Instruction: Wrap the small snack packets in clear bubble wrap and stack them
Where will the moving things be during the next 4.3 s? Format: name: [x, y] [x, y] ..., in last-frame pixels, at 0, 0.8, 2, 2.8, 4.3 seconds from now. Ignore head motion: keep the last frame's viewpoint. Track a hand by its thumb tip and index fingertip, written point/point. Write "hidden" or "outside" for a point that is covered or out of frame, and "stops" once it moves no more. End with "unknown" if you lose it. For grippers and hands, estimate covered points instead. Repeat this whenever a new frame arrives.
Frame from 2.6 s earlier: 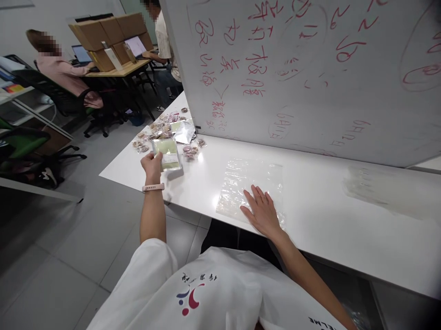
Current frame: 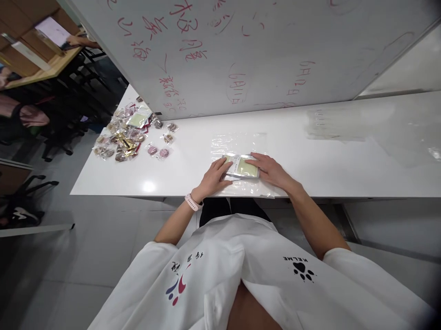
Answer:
small clear wrap sheet: [241, 165] [239, 168] [235, 162] [230, 163] [229, 156]
green and silver snack packets: [241, 167] [237, 169] [241, 170] [231, 172] [229, 157]
left hand: [232, 182]/[233, 163] [238, 193]/[239, 195] [233, 167]/[229, 170] [224, 164]/[227, 157] [227, 166]/[224, 155]
right hand: [253, 170]/[245, 161] [244, 179]/[235, 165] [259, 156]/[255, 159] [240, 169]/[238, 161] [235, 157]/[235, 154]

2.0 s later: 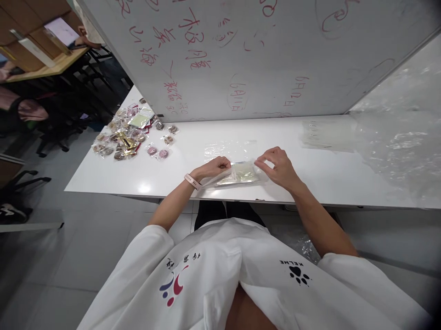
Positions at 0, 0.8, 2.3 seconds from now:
green and silver snack packets: [238, 173] [228, 175] [227, 161]
left hand: [231, 170]/[226, 173] [222, 167]/[225, 160] [225, 169]/[222, 159]
right hand: [255, 161]/[252, 163] [237, 173]/[235, 165] [233, 161]/[233, 158]

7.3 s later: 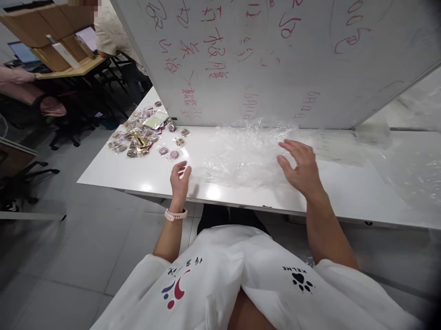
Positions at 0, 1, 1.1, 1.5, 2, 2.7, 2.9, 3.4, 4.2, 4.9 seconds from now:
bunch of clear plastic wrap: [248, 158] [269, 167] [278, 166] [305, 160] stops
clear wrap sheet: hidden hidden hidden [234, 186] [223, 180] [224, 180] [226, 179] [224, 181] [224, 181] [235, 179]
left hand: [191, 169]/[188, 164] [219, 179]/[217, 169] [216, 180]/[216, 173] [197, 168]/[195, 162] [179, 160]/[179, 155] [182, 156]/[182, 152] [184, 155]/[184, 151] [185, 150]/[177, 144] [228, 173]/[230, 169] [201, 204]/[205, 195]
right hand: [283, 159]/[280, 144] [253, 167]/[248, 162] [263, 166]/[259, 160] [273, 177]/[271, 172] [281, 160]/[278, 158] [252, 173]/[248, 165] [269, 147]/[264, 146] [237, 171]/[232, 162] [240, 168]/[234, 160] [297, 221]/[281, 226]

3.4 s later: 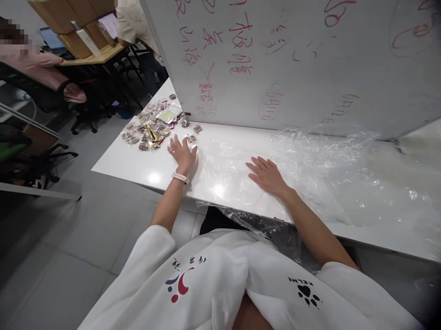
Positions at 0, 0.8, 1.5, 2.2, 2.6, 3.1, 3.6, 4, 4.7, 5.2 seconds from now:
clear wrap sheet: [234, 183] [234, 183] [246, 182] [236, 180] [232, 179] [247, 181] [251, 177] [252, 173] [249, 178] [255, 188]
purple round snack packets: [180, 150] [180, 150] [180, 150] [245, 193] [245, 190] [256, 189] [262, 188] [260, 182] [253, 185] [258, 190]
left hand: [196, 147]/[188, 139] [240, 177]/[242, 173] [208, 205]/[213, 196] [203, 199]/[194, 192] [229, 201]/[228, 204] [261, 222]/[261, 195] [260, 190]/[258, 190] [255, 176]/[257, 172] [247, 179]/[242, 177] [256, 198]/[255, 187]
right hand: [249, 175]/[245, 163] [253, 172]/[247, 162] [311, 237]/[292, 238] [241, 189]/[233, 185] [236, 198]/[232, 178] [257, 190]/[250, 166] [258, 209]/[256, 182] [261, 174]/[260, 167] [257, 184]/[260, 194] [259, 192]/[260, 192]

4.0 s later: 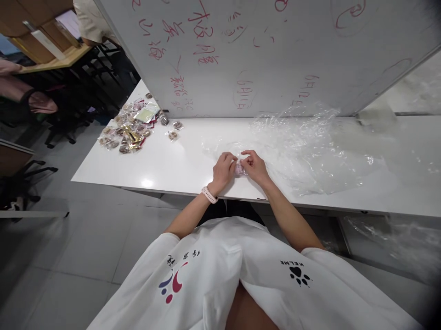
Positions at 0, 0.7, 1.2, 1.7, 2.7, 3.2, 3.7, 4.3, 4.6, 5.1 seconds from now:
bunch of clear plastic wrap: [303, 149] [303, 149] [303, 149] [303, 149] [303, 149] [303, 149] [303, 149] [303, 149] [303, 149] [294, 151]
clear wrap sheet: [234, 161] [232, 166] [238, 176] [240, 179] [276, 151] hidden hidden hidden hidden hidden
purple round snack packets: [240, 168] [234, 172] [238, 176] [241, 179] [274, 153] hidden hidden hidden hidden hidden
clear wrap sheet: hidden hidden hidden hidden hidden hidden hidden [262, 162] [251, 165] [236, 163]
left hand: [236, 164]/[237, 160] [228, 168]/[224, 166] [238, 184]/[237, 174] [241, 168]/[238, 172] [221, 175]/[218, 163] [221, 175]/[221, 167] [221, 175]/[222, 165] [238, 158]/[231, 147] [209, 171]/[215, 163] [189, 177]/[191, 170]
right hand: [241, 161]/[240, 155] [238, 171]/[243, 180] [239, 178]/[242, 178] [237, 187]/[239, 175] [285, 151]/[276, 156] unknown

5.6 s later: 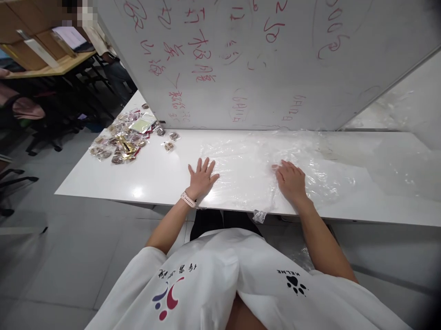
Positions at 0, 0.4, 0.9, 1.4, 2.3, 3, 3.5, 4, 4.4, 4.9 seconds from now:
bunch of clear plastic wrap: [310, 170] [321, 169] [317, 174] stops
clear wrap sheet: [238, 172] [234, 176] [224, 180] [224, 180] [231, 179] [227, 174] [229, 171] [228, 176] [226, 179] [216, 175]
brown round snack packets: [172, 141] [172, 141] [172, 141] [170, 142] [235, 186] [235, 186] [235, 183] [232, 186] [229, 190] [222, 179]
left hand: [219, 175]/[216, 161] [205, 170]/[204, 166] [182, 145]/[167, 132] [173, 141]/[172, 141] [200, 213]/[203, 200] [211, 195]/[216, 188] [229, 192]/[231, 178] [222, 183]/[219, 175] [213, 191]/[214, 191] [204, 178]/[192, 166]
right hand: [278, 172]/[274, 168] [312, 170]/[309, 160] [239, 186]/[236, 173] [236, 190]/[229, 181] [261, 220]/[263, 202] [259, 167]/[261, 173] [243, 191]/[239, 178] [247, 180]/[245, 177] [245, 189]/[243, 189] [232, 183]/[227, 174]

